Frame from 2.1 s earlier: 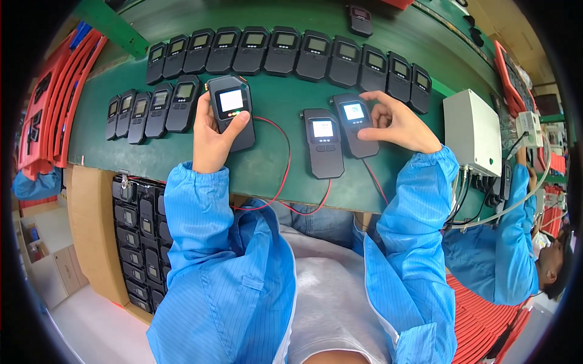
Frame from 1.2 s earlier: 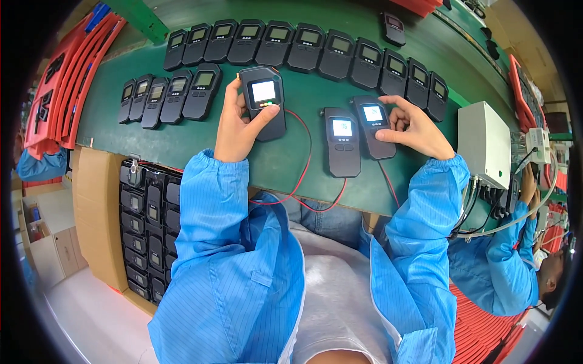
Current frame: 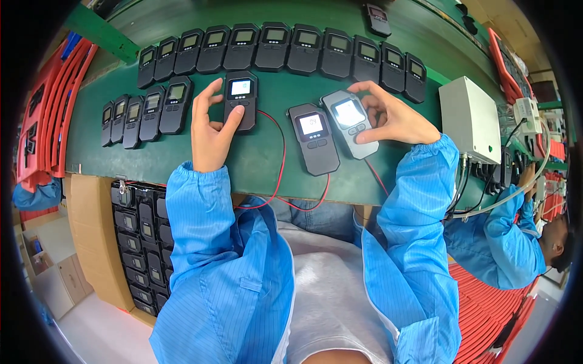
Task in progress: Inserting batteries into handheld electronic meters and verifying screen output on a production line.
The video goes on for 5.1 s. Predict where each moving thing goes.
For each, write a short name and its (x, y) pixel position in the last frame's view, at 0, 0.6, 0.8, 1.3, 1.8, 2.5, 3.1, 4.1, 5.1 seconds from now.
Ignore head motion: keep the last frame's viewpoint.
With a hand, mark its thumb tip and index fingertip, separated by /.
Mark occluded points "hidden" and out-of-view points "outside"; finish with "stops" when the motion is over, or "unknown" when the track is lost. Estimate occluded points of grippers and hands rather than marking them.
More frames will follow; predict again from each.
black handheld meter: (352, 125) (349, 123) (349, 119) (345, 88) (359, 46) (354, 49) (351, 50) (285, 5) (285, 5)
black handheld meter: (176, 105) (176, 105) (176, 105) (176, 105) (176, 105) (176, 105) (176, 105) (178, 105) (311, 57)
red cable with dummy batteries: (376, 177) (376, 177) (376, 177) (374, 159) (365, 155) (374, 160) (375, 161) (344, 78) (332, 81)
left hand: (243, 109)/(221, 81) (242, 109)/(231, 89) (240, 109)/(231, 89) (272, 77)/(270, 63) (346, 40)/(344, 41) (361, 84)/(351, 31) (355, 82)/(344, 28) (174, 94)/(157, 83) (318, 95)/(314, 50)
right hand: (359, 141)/(351, 94) (359, 141)/(349, 93) (357, 131)/(348, 93) (357, 73)/(346, 73) (380, 60)/(350, 57) (360, 86)/(349, 91) (353, 88)/(344, 88) (352, 75)/(349, 68) (340, 88)/(337, 79)

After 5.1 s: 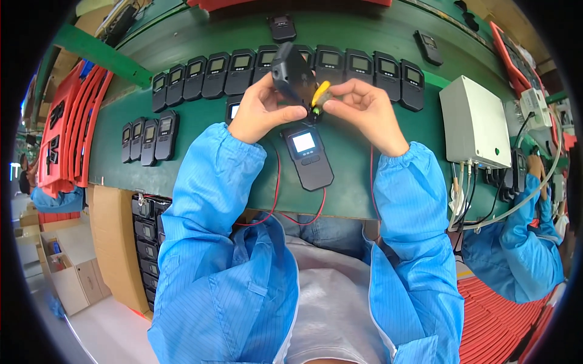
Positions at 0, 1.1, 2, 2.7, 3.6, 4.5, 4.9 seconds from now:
black handheld meter: (308, 157) (308, 157) (305, 133) (285, 102) stops
black handheld meter: (293, 77) (333, 84) (339, 85) (332, 91) (332, 91) (331, 91) (328, 94)
red cable with dummy batteries: (320, 97) (356, 168) (354, 169) (354, 181) stops
red cable with dummy batteries: (306, 223) (306, 223) (305, 215) (287, 197) stops
left hand: (306, 113)/(302, 69) (313, 117)/(311, 87) (304, 140)/(306, 95) (282, 89)/(269, 58) (276, 81)/(267, 59) stops
right hand: (330, 103)/(329, 94) (339, 99)/(337, 87) (346, 98)/(339, 87) (348, 90)/(351, 78) (346, 99)/(349, 96) (343, 99)/(348, 98) (328, 112)/(349, 99)

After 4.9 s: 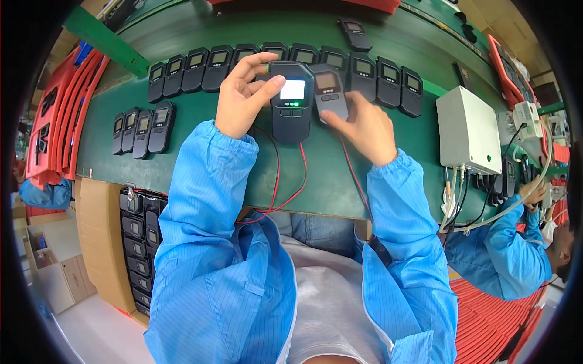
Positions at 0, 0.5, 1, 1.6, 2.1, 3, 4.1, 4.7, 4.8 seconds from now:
black handheld meter: (291, 101) (291, 100) (283, 99) (280, 101) (279, 100) (338, 82) (250, 21) (253, 25) (253, 25)
black handheld meter: (329, 95) (323, 116) (330, 107) (327, 127) (327, 125) hidden (309, 115) stops
red cable with dummy batteries: (295, 195) (295, 193) (290, 192) (289, 193) (289, 192) (317, 190) (348, 80) (335, 84) (339, 85)
left hand: (282, 79)/(275, 57) (281, 79)/(275, 57) (280, 77)/(272, 55) (280, 77)/(273, 56) (279, 79)/(273, 56) (291, 61)/(283, 42) (248, 13)/(234, 1) (179, 137)/(162, 119) (177, 139)/(162, 119)
right hand: (328, 113)/(348, 101) (316, 133)/(332, 121) (322, 116)/(339, 117) (327, 120)/(339, 128) (329, 128)/(339, 132) (339, 97)/(326, 121) (362, 85)/(343, 74) (354, 87)/(335, 86) (357, 88)/(336, 85)

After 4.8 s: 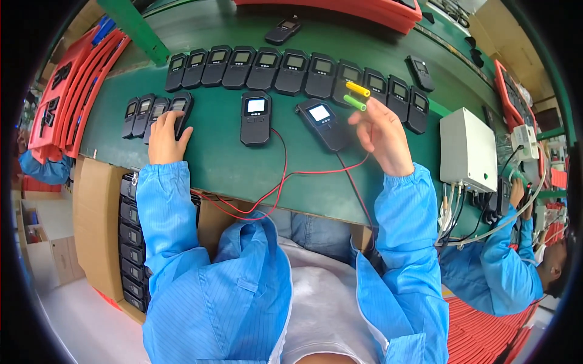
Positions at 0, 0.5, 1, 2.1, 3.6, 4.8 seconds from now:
black handheld meter: (180, 114) (193, 124) (297, 114) (286, 134) (283, 169) (287, 170)
red cable with dummy batteries: (356, 189) (356, 189) (356, 189) (356, 189) (356, 189) (443, 234)
red cable with dummy batteries: (356, 96) (349, 102) (327, 119) (312, 188) (270, 226) (282, 230)
left hand: (189, 130)/(176, 109) (193, 148)/(184, 111) (324, 159)/(297, 103) (291, 151)/(292, 106) (273, 169)/(265, 137) (385, 265)/(382, 265)
right hand: (370, 100)/(351, 96) (364, 107)/(347, 99) (336, 131)/(333, 114) (321, 154)/(313, 139) (400, 333)/(403, 323) (403, 245)/(396, 240)

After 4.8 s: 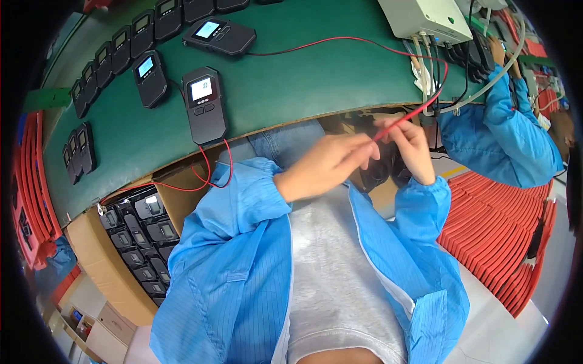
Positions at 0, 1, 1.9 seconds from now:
red cable with dummy batteries: (428, 98) (343, 159) (347, 136)
left hand: (372, 157)/(370, 158) (301, 155)/(310, 151) (268, 176)/(270, 166)
right hand: (387, 127)/(377, 125) (415, 123)/(401, 128) (416, 103)/(418, 122)

